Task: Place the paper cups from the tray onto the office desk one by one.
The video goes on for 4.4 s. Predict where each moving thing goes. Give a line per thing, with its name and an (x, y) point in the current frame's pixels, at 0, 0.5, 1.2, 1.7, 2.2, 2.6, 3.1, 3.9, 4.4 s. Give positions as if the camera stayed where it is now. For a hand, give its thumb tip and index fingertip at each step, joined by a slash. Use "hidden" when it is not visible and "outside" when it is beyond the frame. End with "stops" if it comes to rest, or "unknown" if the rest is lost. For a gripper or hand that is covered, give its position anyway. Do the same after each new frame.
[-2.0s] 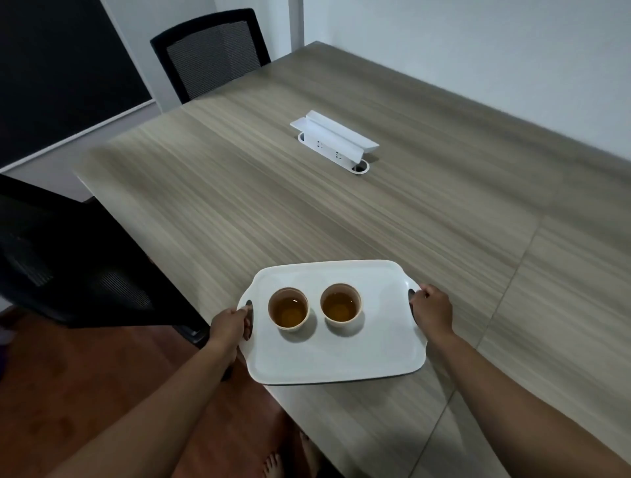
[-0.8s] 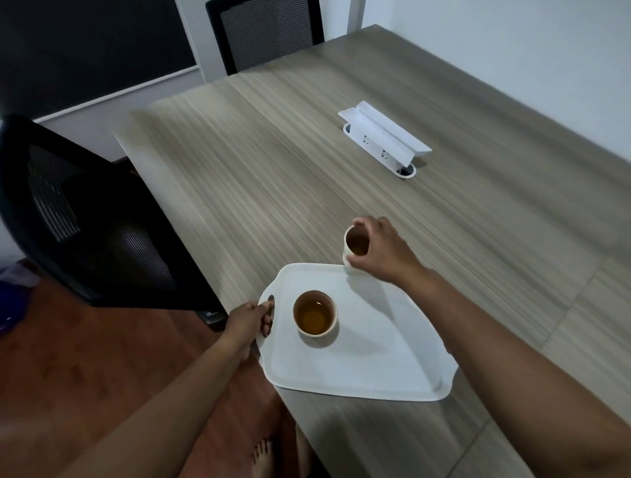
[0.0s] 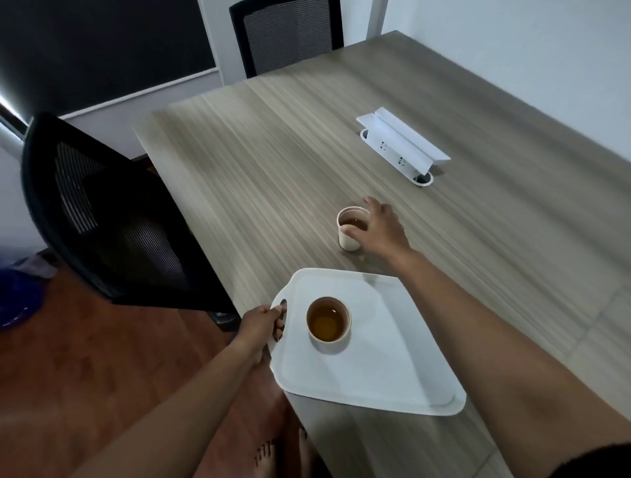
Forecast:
white plastic tray: (363, 341) (368, 341) (334, 406) outside outside outside outside outside (69, 85)
left hand: (282, 306)/(283, 317) (279, 308)/(281, 320) (229, 378)/(233, 389) outside outside outside outside outside (13, 57)/(29, 57)
right hand: (343, 230)/(365, 202) (453, 318)/(453, 305) (435, 369)/(430, 352) (293, 437)/(280, 438) (122, 386)/(120, 364) (55, 283)/(52, 269) (27, 189)/(33, 176) (53, 118)/(61, 107) (127, 83)/(138, 80)

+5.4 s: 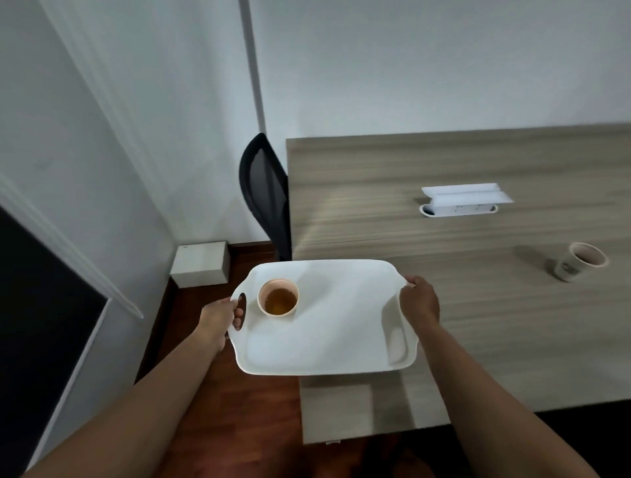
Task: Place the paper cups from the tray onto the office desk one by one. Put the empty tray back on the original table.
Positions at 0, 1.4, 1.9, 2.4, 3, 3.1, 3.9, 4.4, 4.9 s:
white plastic tray: (323, 316) (377, 289) (382, 287) (381, 287) (373, 287) (374, 287) (367, 296) (329, 326) (312, 406)
paper cup of tea: (279, 299) (279, 299) (279, 299) (356, 258) (387, 219) (387, 218) (387, 226) stops
left hand: (235, 304)/(239, 302) (310, 279)/(312, 284) (310, 279)/(316, 278) (309, 280)/(314, 279) (309, 282)/(314, 275) (309, 281)/(314, 275) (298, 290)/(301, 283) (248, 314)/(251, 300) (211, 406)/(209, 380)
right hand: (411, 292)/(401, 280) (437, 272)/(443, 259) (342, 291)/(358, 255) (346, 269)/(356, 246) (378, 223)/(395, 212) (377, 223)/(394, 212) (434, 276)/(437, 285) (414, 316)/(407, 314) (415, 376)/(408, 376)

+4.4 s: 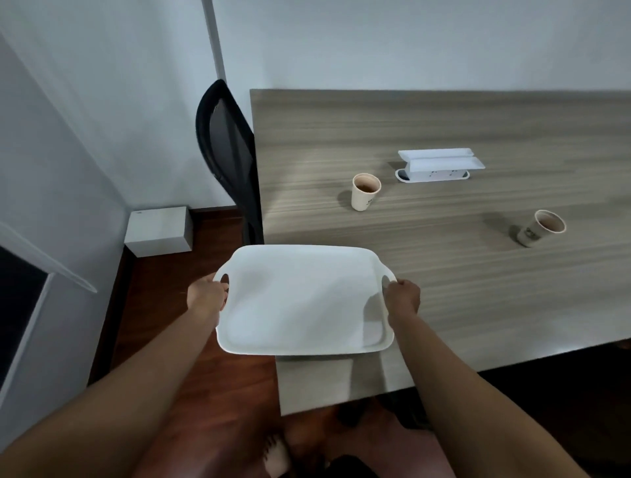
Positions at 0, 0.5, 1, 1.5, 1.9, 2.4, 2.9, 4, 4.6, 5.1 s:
white plastic tray: (305, 300) (290, 383) outside outside outside outside outside outside outside outside
left hand: (216, 291)/(218, 275) (179, 393)/(175, 365) (183, 466)/(186, 434) outside outside outside outside outside outside outside
right hand: (390, 286)/(383, 285) (392, 346)/(385, 347) (426, 447)/(417, 453) outside outside outside outside outside outside outside

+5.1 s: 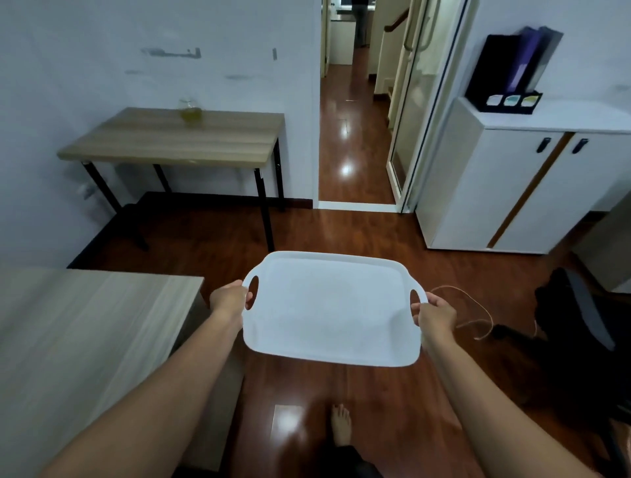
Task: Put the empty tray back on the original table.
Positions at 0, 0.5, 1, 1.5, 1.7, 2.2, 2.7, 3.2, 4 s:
white plastic tray: (332, 309) (310, 208) (270, 167) (232, 142) (216, 136) (182, 121) (173, 126) stops
left hand: (245, 287)/(245, 283) (244, 205)/(240, 200) (216, 164)/(217, 161) (187, 142)/(182, 137) (170, 134)/(173, 132) (144, 118)/(145, 117) (137, 126)/(139, 128) (140, 125)/(142, 124) (142, 125)/(145, 126)
right hand: (423, 315)/(420, 295) (372, 201)/(369, 194) (319, 158)/(319, 155) (275, 136)/(275, 134) (259, 132)/(256, 130) (222, 119)/(218, 117) (206, 118)/(206, 121) stops

